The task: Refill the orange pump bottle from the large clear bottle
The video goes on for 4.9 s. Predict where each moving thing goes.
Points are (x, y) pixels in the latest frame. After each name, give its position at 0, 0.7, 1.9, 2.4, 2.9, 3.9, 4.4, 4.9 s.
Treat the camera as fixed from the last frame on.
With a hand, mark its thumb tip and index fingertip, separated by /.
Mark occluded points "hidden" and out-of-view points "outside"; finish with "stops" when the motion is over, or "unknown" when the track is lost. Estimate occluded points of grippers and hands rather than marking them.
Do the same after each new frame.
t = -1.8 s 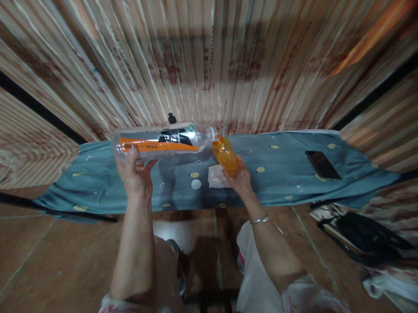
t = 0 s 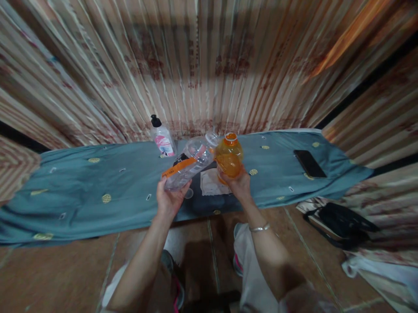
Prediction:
large clear bottle with orange label: (189, 163) (187, 172) (150, 162) (157, 166) (147, 173) stops
orange pump bottle: (228, 158) (230, 158) (226, 161) (225, 161) (223, 159) (216, 160) (204, 160) (192, 162)
white tissue: (212, 183) (212, 183) (212, 183) (212, 183) (212, 183) (212, 183) (223, 179) (213, 180)
left hand: (168, 176)/(171, 171) (168, 180)/(170, 176) (167, 188)/(158, 179) (169, 190)/(153, 183) (162, 193)/(137, 182) (225, 182)/(208, 158) (221, 177)/(203, 164) (208, 181)/(190, 168)

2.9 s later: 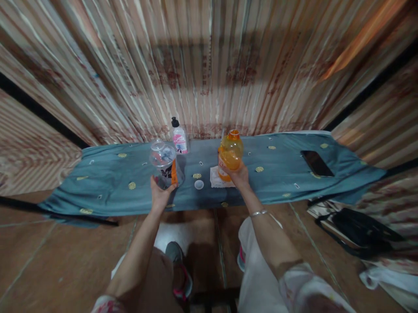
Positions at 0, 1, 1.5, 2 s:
orange pump bottle: (231, 156) (224, 155) (214, 155) (203, 157)
white tissue: (219, 178) (219, 178) (230, 176) (222, 177)
left hand: (176, 184)/(156, 173) (232, 175)/(217, 155) (229, 170)/(213, 159) (217, 174)/(201, 162)
right hand: (222, 166)/(229, 160) (224, 165)/(225, 156) (235, 166)/(238, 158) (220, 173)/(228, 164)

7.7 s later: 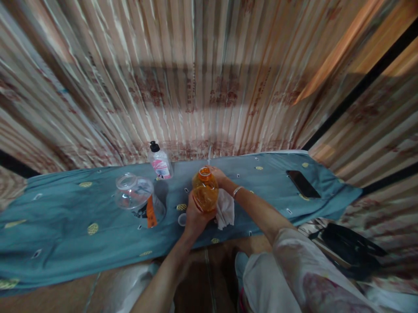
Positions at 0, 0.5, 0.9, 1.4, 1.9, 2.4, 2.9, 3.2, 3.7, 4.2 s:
orange pump head with tube: hidden (239, 152) (328, 121) (311, 96) (252, 127) (213, 163) (211, 168) stops
right hand: (206, 179)/(202, 177) (230, 154)/(232, 143) (325, 113)/(318, 116) (300, 100)/(295, 93) (242, 136)/(240, 124) (203, 177)/(207, 174) (202, 183)/(204, 170) (205, 181)/(205, 173) (204, 181)/(204, 170) (203, 181)/(209, 166)

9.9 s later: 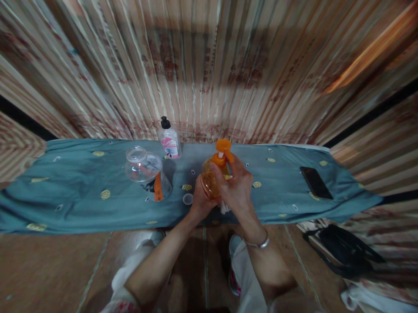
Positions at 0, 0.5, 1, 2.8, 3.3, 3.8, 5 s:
orange pump bottle: (213, 177) (213, 179) (215, 180) (244, 141) (243, 139) (243, 140) (241, 142)
orange pump head with tube: (221, 152) (220, 155) (223, 159) (259, 117) stops
right hand: (212, 163)/(218, 149) (211, 165)/(217, 151) (202, 180)/(224, 155) (244, 147)/(244, 132) (240, 146)/(244, 132) (243, 146)/(245, 129) (163, 147)/(170, 128)

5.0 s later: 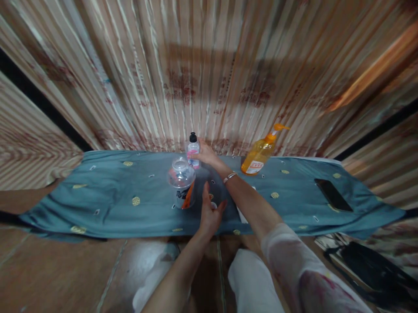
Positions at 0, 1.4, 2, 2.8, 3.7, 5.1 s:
white tissue: (243, 215) (242, 202) (257, 209) stops
small pink-label bottle with black pump: (193, 153) (265, 170) (248, 187) (248, 195) stops
left hand: (224, 200)/(206, 180) (223, 206)/(231, 200) unknown
right hand: (188, 157)/(193, 141) (267, 168)/(277, 163) (256, 175)/(259, 166) (264, 173)/(260, 172) (265, 172)/(257, 168) (265, 171)/(261, 169)

